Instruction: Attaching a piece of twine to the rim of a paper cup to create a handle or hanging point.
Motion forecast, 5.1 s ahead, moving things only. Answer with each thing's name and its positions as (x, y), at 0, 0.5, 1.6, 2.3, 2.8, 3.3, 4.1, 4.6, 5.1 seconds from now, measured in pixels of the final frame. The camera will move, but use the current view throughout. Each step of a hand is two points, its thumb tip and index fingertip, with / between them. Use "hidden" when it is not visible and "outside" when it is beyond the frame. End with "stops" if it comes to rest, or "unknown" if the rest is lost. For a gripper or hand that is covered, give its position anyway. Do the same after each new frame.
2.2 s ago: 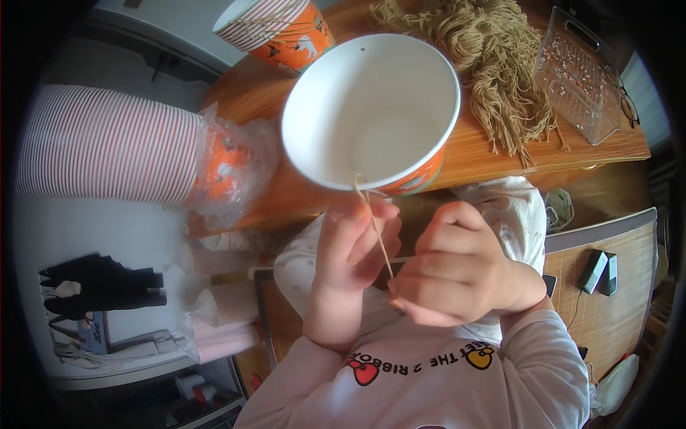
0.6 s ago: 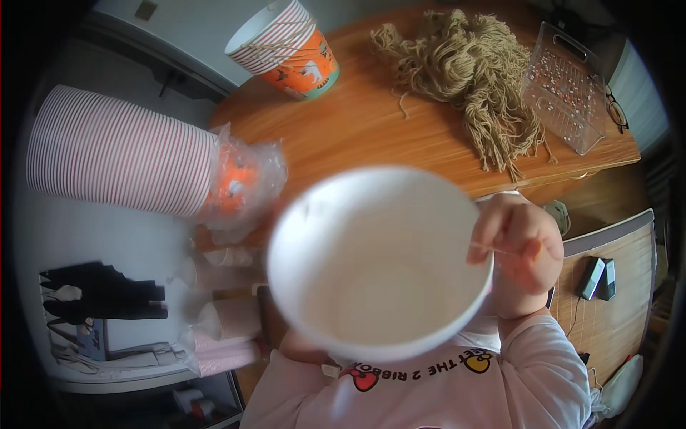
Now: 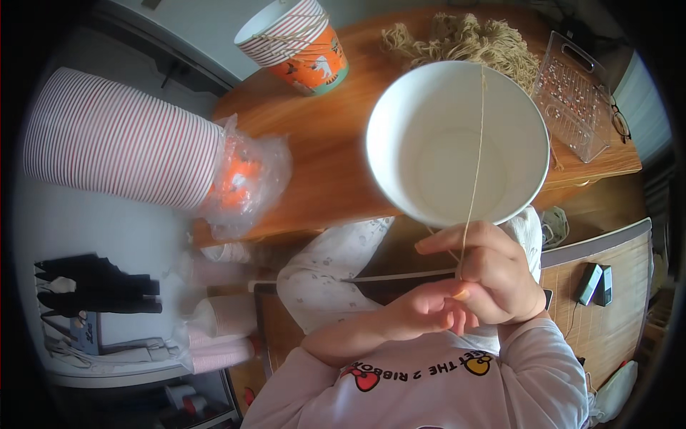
orange paper cup: (458, 147) (455, 148) (435, 134) (435, 134) (435, 134) (435, 134) (435, 134) (430, 125) (410, 132)
piece of twine: (476, 182) (492, 195) (502, 181) (507, 143) (511, 144) (511, 153) (505, 147) (498, 137) (481, 127)
left hand: (451, 322)/(480, 307) (401, 240)/(434, 243) (392, 260)/(402, 280) (441, 262)/(444, 267) (438, 265)/(422, 252) (406, 219)/(402, 223) (404, 211)/(401, 216) (414, 215)/(409, 207) (422, 228)/(402, 215)
right hand: (450, 286)/(463, 281) (512, 277)/(517, 278) (477, 195)/(492, 171) (452, 245)/(461, 212) (439, 266)/(460, 222) (498, 248)/(513, 224) (449, 233)/(455, 204) (418, 220)/(405, 173) (416, 224)/(405, 181)

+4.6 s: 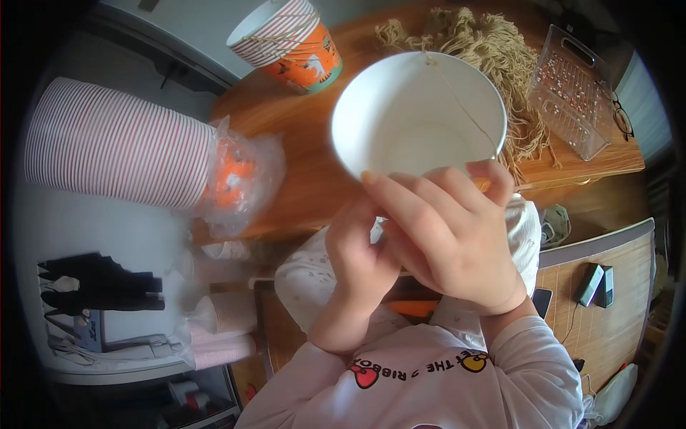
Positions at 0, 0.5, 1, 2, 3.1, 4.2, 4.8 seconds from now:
orange paper cup: (418, 123) (397, 130) (390, 129) (394, 125) (396, 128) (399, 129) (399, 135)
piece of twine: (488, 134) (471, 124) (459, 116) (468, 119) (442, 147) (444, 149) (443, 155)
left hand: (402, 215)/(396, 207) (410, 228)/(390, 215) (404, 224)/(386, 210) (386, 221)/(386, 211) (391, 229)/(378, 216) (384, 219)/(379, 214) (388, 224)/(382, 220)
right hand: (403, 222)/(383, 175) (401, 225)/(386, 182) (410, 206)/(400, 185) (423, 223)/(420, 204) (421, 247)/(448, 243) (407, 233)/(445, 235) (408, 242)/(442, 237)

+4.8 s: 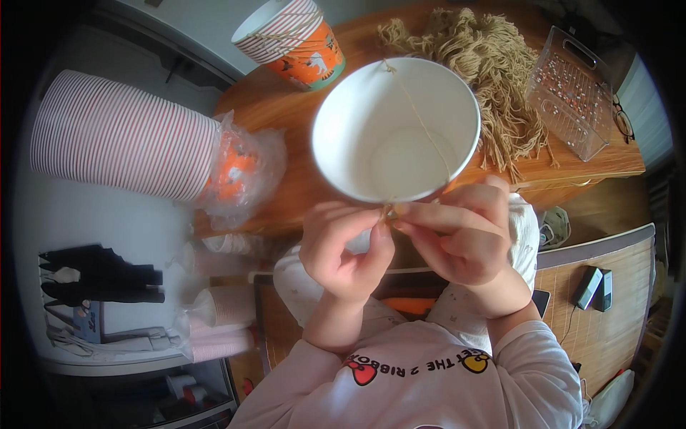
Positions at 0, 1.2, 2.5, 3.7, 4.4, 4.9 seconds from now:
left hand: (383, 217)/(376, 212) (376, 231)/(377, 225) (376, 225)/(370, 219) (378, 225)/(371, 215) (367, 210)/(385, 201) (391, 214)/(391, 206)
right hand: (402, 235)/(434, 229) (399, 238)/(427, 246) (399, 235)/(423, 241) (413, 229)/(428, 215) (409, 227)/(421, 213) (418, 220)/(422, 210)

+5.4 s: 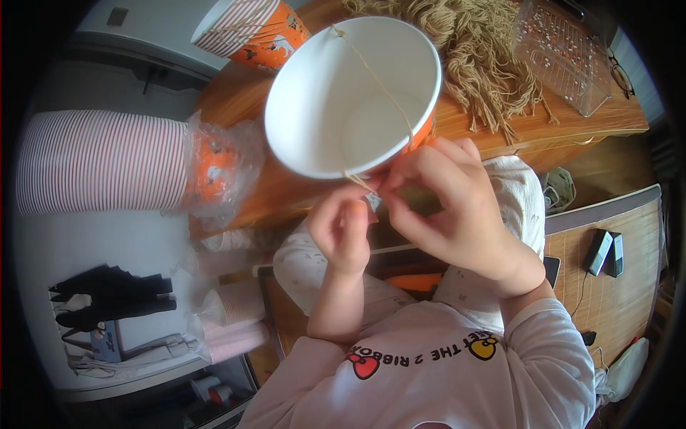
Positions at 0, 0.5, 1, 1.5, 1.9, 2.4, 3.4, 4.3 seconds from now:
orange paper cup: (354, 99) (356, 102) (359, 101) (365, 102) (365, 101) (365, 102) (373, 96) (270, 36)
piece of twine: (404, 116) (404, 121) (405, 122) (403, 128) (409, 133) (409, 144) (417, 152) (413, 14)
left hand: (358, 202)/(365, 188) (343, 199)/(347, 192) (343, 201)/(350, 196) (331, 198)/(345, 174) (359, 214)/(361, 202) (355, 204)/(365, 214) (382, 195)/(341, 144) (230, 126)/(226, 122)
right hand: (399, 198)/(402, 188) (391, 209)/(390, 192) (376, 213)/(387, 192) (380, 214)/(384, 196) (407, 219)/(407, 202) (400, 234)/(398, 228) (433, 255)/(444, 237) (428, 165)/(446, 65)

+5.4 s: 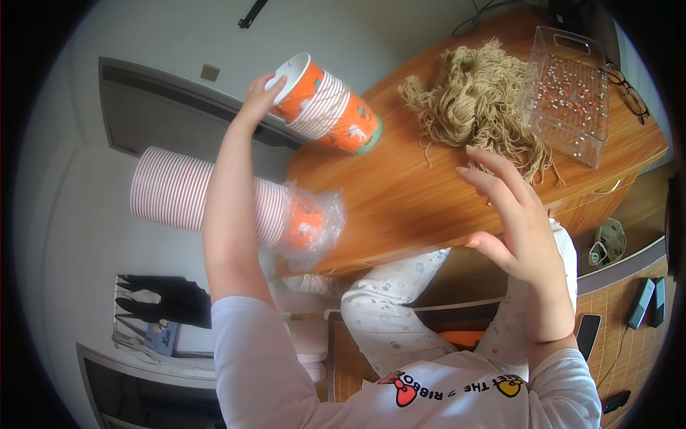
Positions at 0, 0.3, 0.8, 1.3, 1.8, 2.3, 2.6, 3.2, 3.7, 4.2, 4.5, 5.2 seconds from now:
orange paper cup: hidden hidden hidden hidden hidden (148, 174) (143, 167) (124, 124) (378, 197) (398, 202) (391, 194) (378, 197)
piece of twine: hidden hidden hidden hidden hidden (546, 156) (545, 152) (583, 227) (524, 334) (449, 231) (433, 229) (427, 233)
left hand: (285, 77)/(276, 78) (303, 84)/(288, 84) (316, 91)/(302, 88) (164, 154)/(145, 142) (137, 179)/(144, 178) (135, 175)/(142, 172) (132, 169)/(136, 169) (87, 198)/(85, 192) (319, 233)/(317, 223) (353, 237)/(349, 237) (350, 234)/(350, 228) (350, 226)/(357, 212)

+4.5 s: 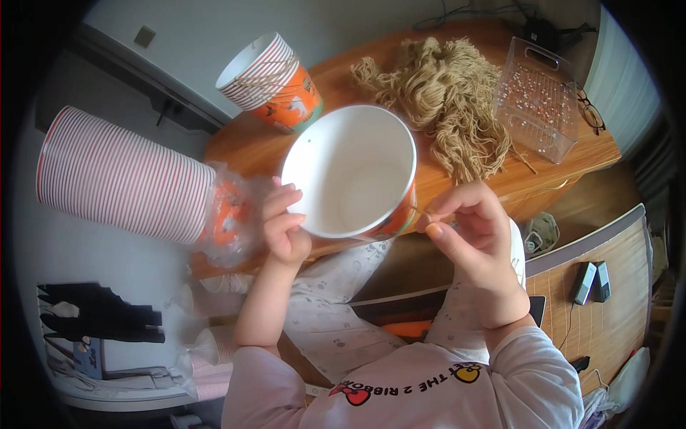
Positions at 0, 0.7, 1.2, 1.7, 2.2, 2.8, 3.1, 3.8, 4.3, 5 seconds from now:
orange paper cup: (349, 174) (359, 170) (359, 166) (358, 167) (359, 166) (357, 170) (353, 169) (353, 159) (353, 160) (371, 158)
piece of twine: (418, 213) (408, 218) (405, 216) (401, 214) (398, 212) (389, 233) (408, 223) (399, 214) (389, 210) (356, 223)
left hand: (296, 222)/(295, 215) (322, 208)/(327, 190) (365, 203)/(376, 191) (367, 206)/(374, 199) (364, 204)/(368, 197) (394, 271)/(394, 266) (395, 243)/(392, 241) (401, 231)/(393, 221) (383, 239)/(378, 220) (359, 248)/(353, 239)
right hand: (430, 232)/(433, 211) (415, 226)/(418, 212) (418, 223)/(418, 212) (412, 221)/(414, 209) (411, 220)/(413, 207) (423, 233)/(424, 217) (438, 235)/(436, 226) (421, 226)/(417, 225) (404, 248)/(405, 242) (382, 247)/(379, 240)

